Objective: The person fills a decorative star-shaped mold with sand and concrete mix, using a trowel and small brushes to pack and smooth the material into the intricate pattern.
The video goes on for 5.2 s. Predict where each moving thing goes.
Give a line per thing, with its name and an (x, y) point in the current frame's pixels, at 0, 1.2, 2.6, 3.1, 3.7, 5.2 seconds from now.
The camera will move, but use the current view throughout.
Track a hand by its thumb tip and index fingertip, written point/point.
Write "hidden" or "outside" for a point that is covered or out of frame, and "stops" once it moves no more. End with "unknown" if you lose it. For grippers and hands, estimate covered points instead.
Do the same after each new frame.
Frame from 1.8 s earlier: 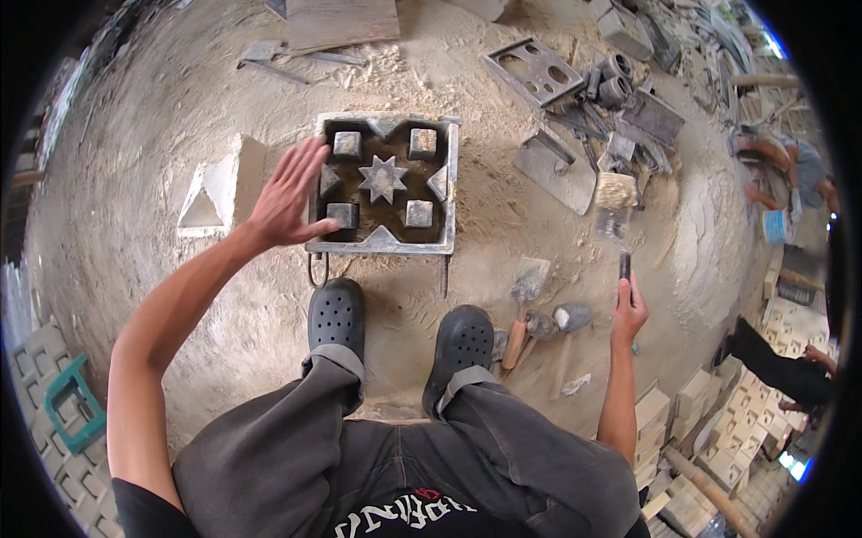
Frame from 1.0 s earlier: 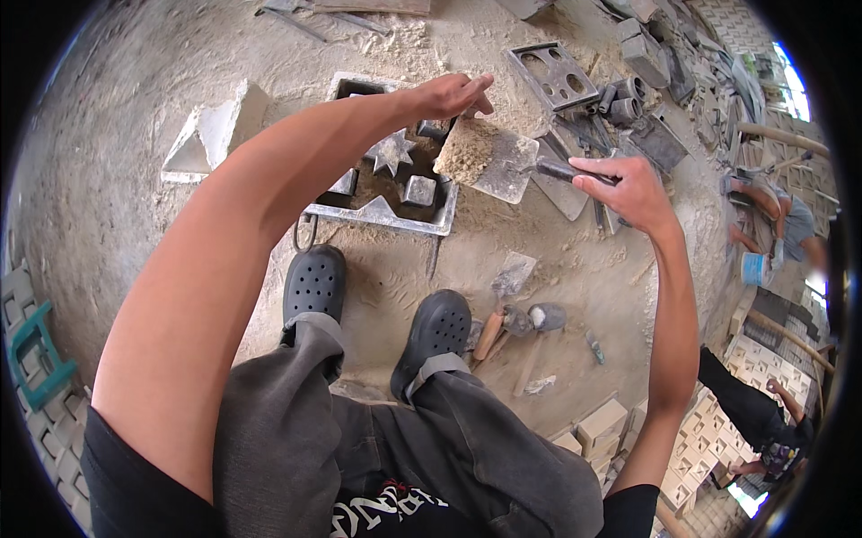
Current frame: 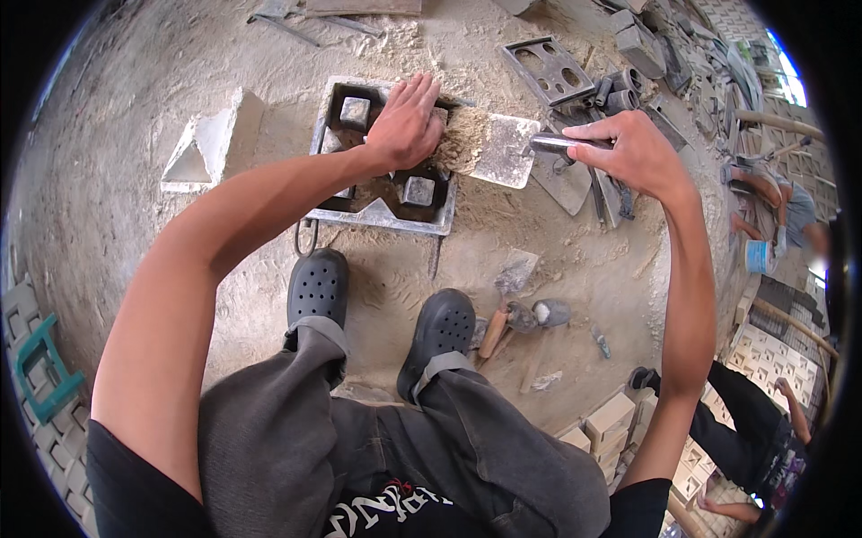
square scoop trowel with dark handle: (519, 145) (470, 177) (584, 296) (625, 250) (617, 249) (599, 231)
left hand: (439, 113)/(437, 80) (301, 141)/(299, 121) (306, 238)/(328, 192) (304, 255)/(312, 192) (299, 258)/(305, 196) (335, 228)/(304, 137)
right hand: (576, 152)/(571, 132) (543, 195)/(534, 169) (583, 321)/(586, 320) (624, 269)/(627, 270) (620, 269)/(619, 273) (599, 287)/(602, 278)

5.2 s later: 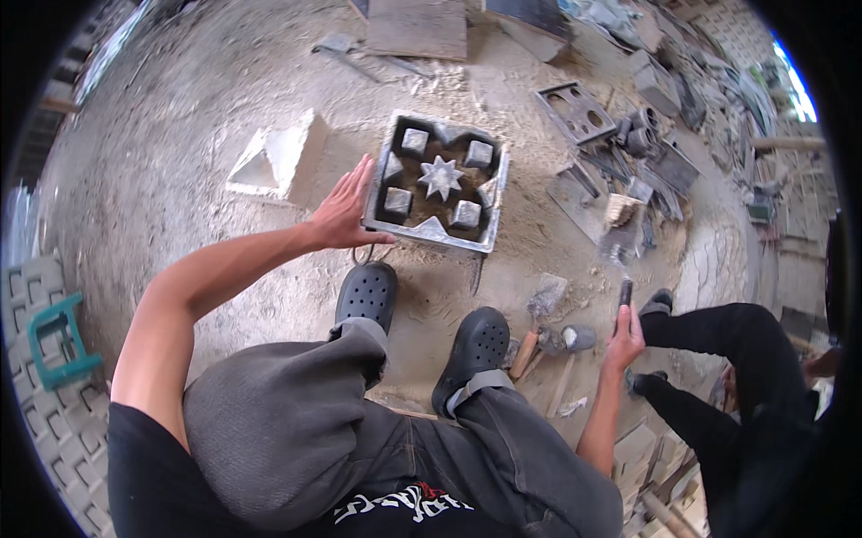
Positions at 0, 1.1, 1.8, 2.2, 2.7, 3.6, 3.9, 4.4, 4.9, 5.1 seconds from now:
square scoop trowel with dark handle: (622, 256) (448, 222) (556, 236) (648, 286) (652, 262) (667, 267) (651, 263) (555, 239) (536, 236) (538, 229)
left hand: (391, 244)/(368, 161) (413, 240)/(384, 163) (390, 246)/(386, 184) (386, 255)/(393, 192) (377, 259)/(390, 193) (399, 271)/(413, 209) (411, 254)/(417, 188) (457, 233)/(457, 160) (472, 234)/(475, 173) (479, 230)/(477, 168)
right hand: (624, 306)/(626, 299) (471, 286)/(474, 262) (565, 288)/(581, 279) (647, 305)/(651, 307) (655, 273)/(654, 277) (664, 287)/(663, 288) (649, 301)/(651, 298) (580, 297)/(590, 281) (556, 287)/(566, 268) (565, 270)/(574, 253)

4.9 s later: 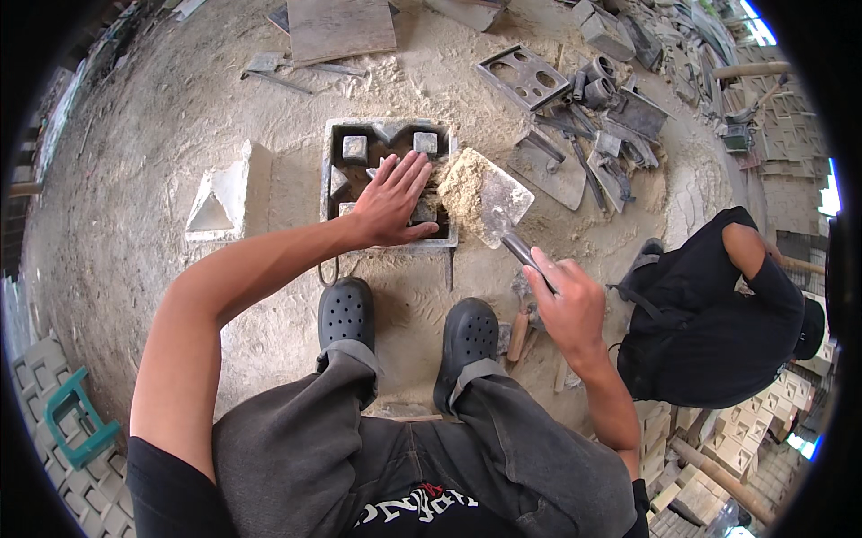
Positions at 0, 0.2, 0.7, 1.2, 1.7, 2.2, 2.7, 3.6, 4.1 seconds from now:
square scoop trowel with dark handle: (500, 221) (501, 214) (496, 170) (435, 205) (424, 182) (566, 229) (573, 244) stops
left hand: (436, 229)/(427, 165) (442, 223)/(428, 159) (440, 184)/(428, 127) (343, 162)/(351, 136) (341, 142)/(339, 116) (457, 144)/(463, 100) (430, 167)/(438, 130) (370, 194)/(410, 148) (464, 155)/(449, 112)
right hand: (530, 273)/(537, 249) (536, 254)/(543, 232) (514, 203)/(523, 185) (487, 252)/(486, 225) (462, 246)/(459, 220) (569, 268)/(575, 265) (560, 261)/(564, 264) (577, 302)/(583, 295) (512, 338)/(516, 344)

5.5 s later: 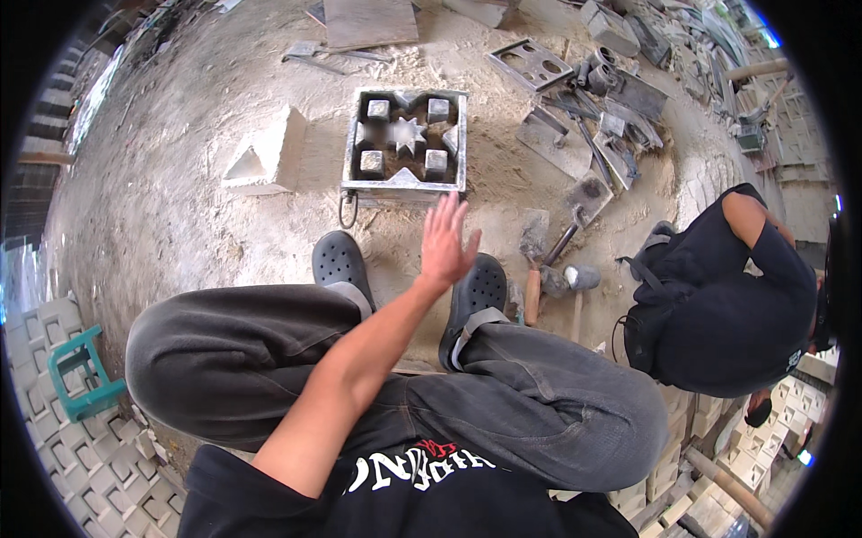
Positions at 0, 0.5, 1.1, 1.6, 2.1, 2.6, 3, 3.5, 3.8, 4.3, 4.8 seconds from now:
green-handled tamping tool: (519, 307) (563, 272) (454, 116) (429, 115) (407, 127) (397, 148) (388, 144) (387, 149) (385, 152) (385, 145) (375, 145)
left hand: (479, 232)/(466, 203) (411, 101)/(390, 93) (334, 141)/(349, 108) (376, 208)/(369, 129) (363, 213)/(377, 130) (368, 214)/(380, 143) (371, 208)/(377, 127) (374, 203)/(364, 130) (376, 203)/(361, 158) (365, 203)/(365, 159) (355, 204)/(360, 161)
right hand: (512, 347)/(517, 341) (575, 302)/(583, 271) (469, 109)/(481, 133) (436, 117)/(449, 128) (399, 128)/(413, 131) (367, 150)/(389, 149) (377, 154)/(382, 141) (384, 151)/(391, 144) (379, 153)/(387, 146) (382, 147)/(391, 138) (370, 154)/(379, 139)

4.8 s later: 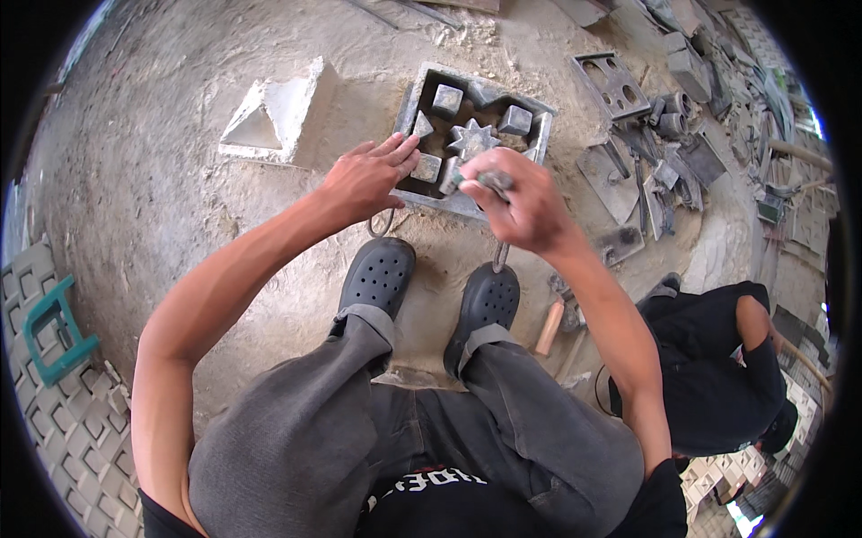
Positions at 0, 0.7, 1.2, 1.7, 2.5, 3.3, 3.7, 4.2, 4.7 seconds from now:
green-handled tamping tool: (469, 178) (486, 182) (494, 182) (483, 184) (490, 184) (584, 215) (606, 269) (554, 283) (556, 274)
flat-headed steel tamper: (426, 12) (426, 12) (426, 12) (426, 12) (426, 12) (426, 12) (426, 12) outside (398, 10)
right hand: (460, 189)/(477, 173) (492, 179)/(507, 176) (503, 180)/(513, 175) (473, 186)/(489, 179) (478, 181)/(494, 183) (611, 214)/(589, 217) (633, 275)/(614, 273) (573, 300)/(559, 300) (576, 293)/(560, 293)

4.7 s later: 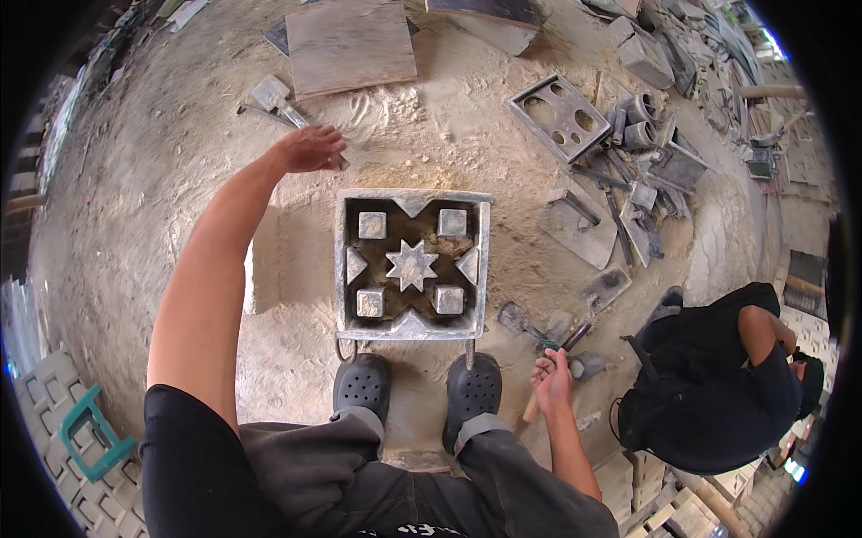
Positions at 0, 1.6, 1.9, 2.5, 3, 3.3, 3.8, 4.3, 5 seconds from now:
green-handled tamping tool: (539, 338) (516, 396) (516, 396) (516, 396) hidden hidden hidden hidden hidden
flat-headed steel tamper: (302, 125) (456, 305) (509, 361) (453, 358) (451, 364) (444, 364) (429, 374) (449, 367) (440, 407)
left hand: (336, 168)/(337, 147) (642, 140)/(579, 183) (367, 269)/(329, 207) (392, 334)/(354, 239) stops
right hand: (563, 350)/(548, 352) (455, 259)/(502, 283) (512, 321)/(528, 343) (454, 307)/(462, 330) (458, 295)/(469, 338) (434, 299)/(444, 331) (412, 311)/(423, 335) (432, 292)/(441, 327) (432, 343)/(436, 352)

